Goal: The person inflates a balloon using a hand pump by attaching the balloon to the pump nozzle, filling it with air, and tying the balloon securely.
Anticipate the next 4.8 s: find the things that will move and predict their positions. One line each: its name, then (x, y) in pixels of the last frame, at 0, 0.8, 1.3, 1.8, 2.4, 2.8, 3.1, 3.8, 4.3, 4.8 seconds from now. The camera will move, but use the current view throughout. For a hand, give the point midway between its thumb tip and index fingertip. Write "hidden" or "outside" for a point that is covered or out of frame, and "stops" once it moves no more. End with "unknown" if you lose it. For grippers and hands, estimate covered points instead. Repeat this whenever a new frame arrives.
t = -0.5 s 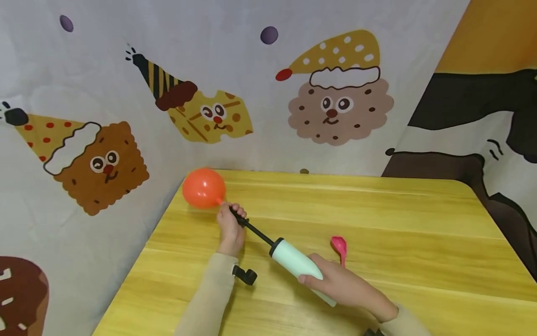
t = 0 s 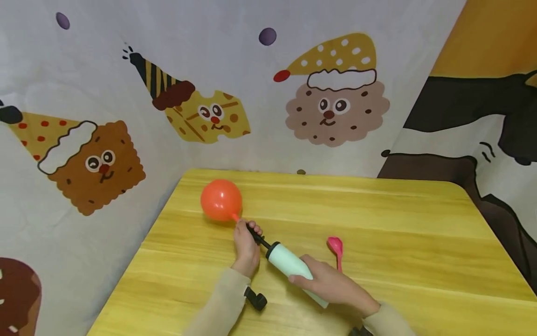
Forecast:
orange balloon: (222, 201) (203, 197) (225, 200) (210, 197) (225, 198) (207, 196) (212, 198) (230, 200) (214, 198) (225, 200)
mint green hand pump: (291, 267) (298, 275) (284, 258) (298, 268) (285, 261) (294, 268) (304, 274) (289, 264) (301, 274) (285, 262)
left hand: (245, 220) (231, 214) (251, 220) (236, 212) (250, 219) (235, 212) (238, 215) (256, 222) (238, 217) (251, 223)
right hand: (294, 271) (303, 284) (287, 265) (303, 276) (287, 268) (299, 275) (308, 280) (292, 271) (305, 280) (289, 268)

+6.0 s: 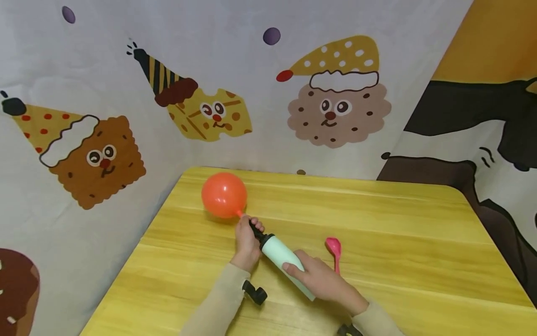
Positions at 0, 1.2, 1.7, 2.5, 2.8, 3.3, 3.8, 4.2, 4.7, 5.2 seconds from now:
mint green hand pump: (284, 259) (286, 263) (287, 269) (293, 265) (292, 268) (278, 256) (292, 269) (285, 256) (282, 255) (295, 268)
left hand: (249, 216) (241, 211) (243, 217) (241, 208) (243, 213) (249, 215) (240, 210) (250, 212) (253, 215) (242, 209)
right hand: (288, 263) (291, 269) (291, 274) (297, 269) (295, 273) (282, 260) (296, 273) (289, 258) (287, 258) (303, 271)

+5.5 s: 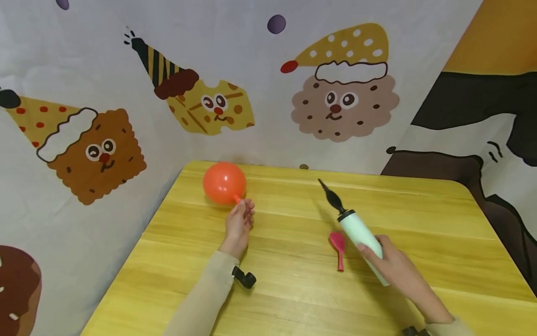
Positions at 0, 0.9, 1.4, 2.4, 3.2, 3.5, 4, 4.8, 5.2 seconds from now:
orange balloon: (225, 184) (251, 175) (259, 174) (289, 187) (289, 192) (285, 194) (276, 206) (262, 213) (265, 215)
mint green hand pump: (360, 238) (412, 238) (417, 244) stops
left hand: (248, 201) (264, 208) (271, 211) (304, 225) (310, 235) (306, 222) (304, 223) (292, 226) (300, 232)
right hand: (368, 244) (423, 243) (397, 234) (294, 219) (300, 218) (303, 221) (304, 232) (312, 240) (303, 240)

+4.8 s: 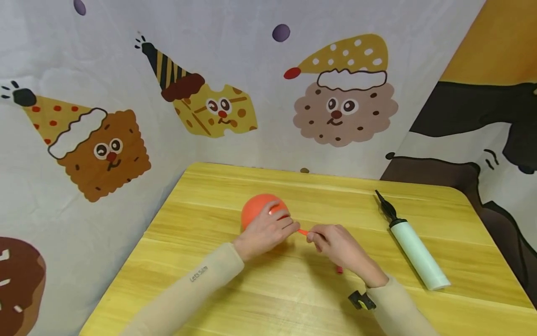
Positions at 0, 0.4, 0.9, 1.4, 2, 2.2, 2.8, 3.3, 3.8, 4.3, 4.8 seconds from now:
orange balloon: (263, 214) (266, 215) (265, 216) (259, 205) (255, 210) (264, 225) (272, 261) (298, 244) (296, 255) (286, 209) (285, 225)
left hand: (293, 227) (300, 233) (297, 239) (286, 225) (282, 218) (288, 222) (296, 228) (296, 200) (301, 215) (305, 218) (304, 223)
right hand: (311, 241) (304, 240) (306, 240) (316, 250) (330, 231) (336, 206) (331, 193) (307, 218) (309, 229) (306, 229) (312, 234)

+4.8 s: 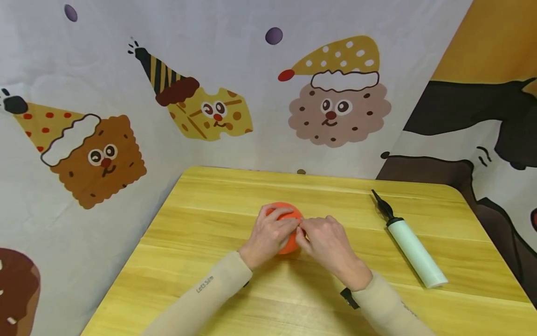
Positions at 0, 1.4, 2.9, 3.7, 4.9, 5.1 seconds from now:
orange balloon: (282, 227) (288, 259) (296, 263) (287, 255) (281, 250) (285, 243)
left hand: (301, 224) (296, 224) (303, 220) (302, 222) (302, 217) (300, 211)
right hand: (308, 235) (297, 225) (306, 230) (302, 220) (303, 221) (311, 218)

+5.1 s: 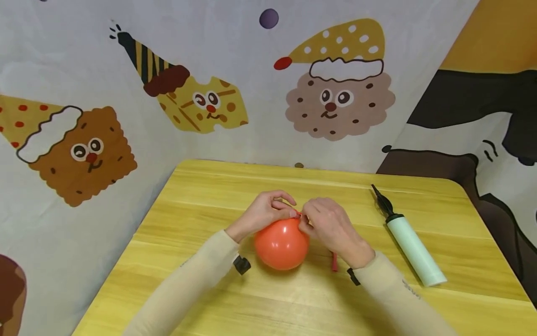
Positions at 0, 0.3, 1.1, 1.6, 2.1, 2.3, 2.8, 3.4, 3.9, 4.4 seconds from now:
orange balloon: (281, 243) (279, 240) (271, 232) (251, 213) (256, 217) (250, 215) (237, 208) (282, 254) (282, 234) (285, 218)
left hand: (297, 209) (302, 213) (301, 215) (286, 215) (293, 230) (283, 224) (267, 215) (284, 209) (281, 189) (292, 203)
right hand: (308, 217) (315, 216) (303, 216) (313, 222) (299, 227) (307, 228) (327, 223) (314, 190) (293, 207) (301, 217)

